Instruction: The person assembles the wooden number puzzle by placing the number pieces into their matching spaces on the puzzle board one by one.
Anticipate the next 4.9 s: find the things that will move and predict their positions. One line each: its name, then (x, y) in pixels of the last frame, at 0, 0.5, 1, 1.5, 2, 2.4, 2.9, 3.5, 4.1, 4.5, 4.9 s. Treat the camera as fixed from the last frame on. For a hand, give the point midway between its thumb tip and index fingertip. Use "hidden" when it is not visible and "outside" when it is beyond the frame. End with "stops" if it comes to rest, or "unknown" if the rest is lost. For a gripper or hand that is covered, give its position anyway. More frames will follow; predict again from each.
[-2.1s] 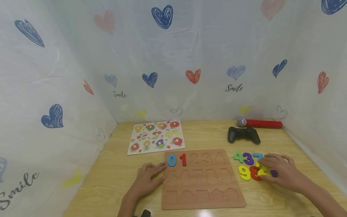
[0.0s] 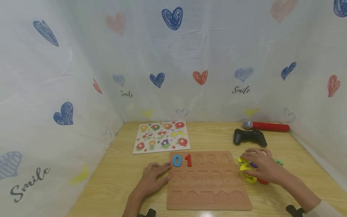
yellow number 2 piece: (245, 165) (241, 164) (237, 163) (233, 163) (229, 162) (225, 162) (222, 161) (216, 160) (211, 160) (209, 160) (206, 160)
right hand: (241, 167) (237, 167) (234, 166) (229, 165) (225, 165) (222, 165) (218, 164) (212, 163) (207, 164) (205, 164) (203, 164)

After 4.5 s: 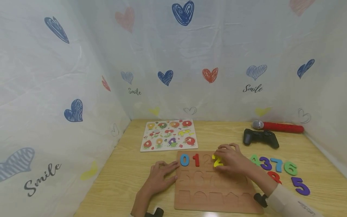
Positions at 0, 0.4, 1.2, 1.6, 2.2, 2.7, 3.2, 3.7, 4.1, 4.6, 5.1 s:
yellow number 2 piece: (217, 161) (215, 161) (209, 160) stops
right hand: (214, 164) (211, 165) (205, 163) (205, 164) (206, 163) (215, 163) (227, 162) (239, 162) (246, 162) (255, 162) (260, 164)

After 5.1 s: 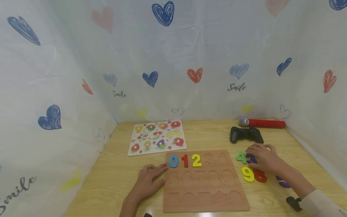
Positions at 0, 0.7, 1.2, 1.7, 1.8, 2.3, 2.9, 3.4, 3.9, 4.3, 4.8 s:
purple number 3 piece: (252, 159) (252, 159) (252, 158) (248, 157) (247, 157) (241, 157) (235, 157) (229, 158) (224, 158) (220, 158) (216, 159)
right hand: (246, 161) (249, 163) (249, 162) (245, 161) (244, 160) (239, 160) (232, 161) (227, 160) (221, 160) (218, 161) (213, 161)

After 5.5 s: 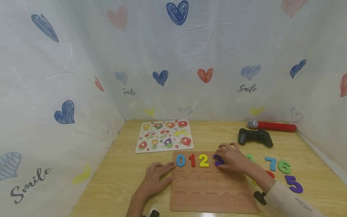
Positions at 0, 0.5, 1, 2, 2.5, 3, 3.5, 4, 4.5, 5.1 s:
right hand: (216, 163) (214, 163) (215, 164) (228, 162) (238, 163) (243, 163) (247, 162) (248, 162) (248, 161) (243, 161)

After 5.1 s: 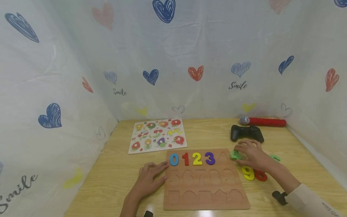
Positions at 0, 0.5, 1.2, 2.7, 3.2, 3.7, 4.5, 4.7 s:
green number 4 piece: (236, 156) (232, 156) (229, 157) (223, 157) stops
right hand: (235, 158) (231, 159) (227, 160) (222, 160) (223, 160) (231, 160) (251, 166) (254, 167)

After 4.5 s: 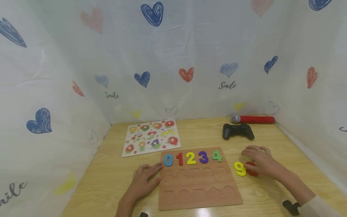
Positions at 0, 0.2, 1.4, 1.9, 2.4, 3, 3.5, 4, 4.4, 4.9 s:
purple number 5 piece: (273, 170) (273, 170) (273, 170) (274, 172) (272, 172) (265, 168) (257, 167) (250, 166) (243, 167) (235, 167)
right hand: (243, 163) (246, 163) (267, 173) (270, 175) (270, 176) (262, 173) (254, 170) (246, 171) (240, 170) (232, 170)

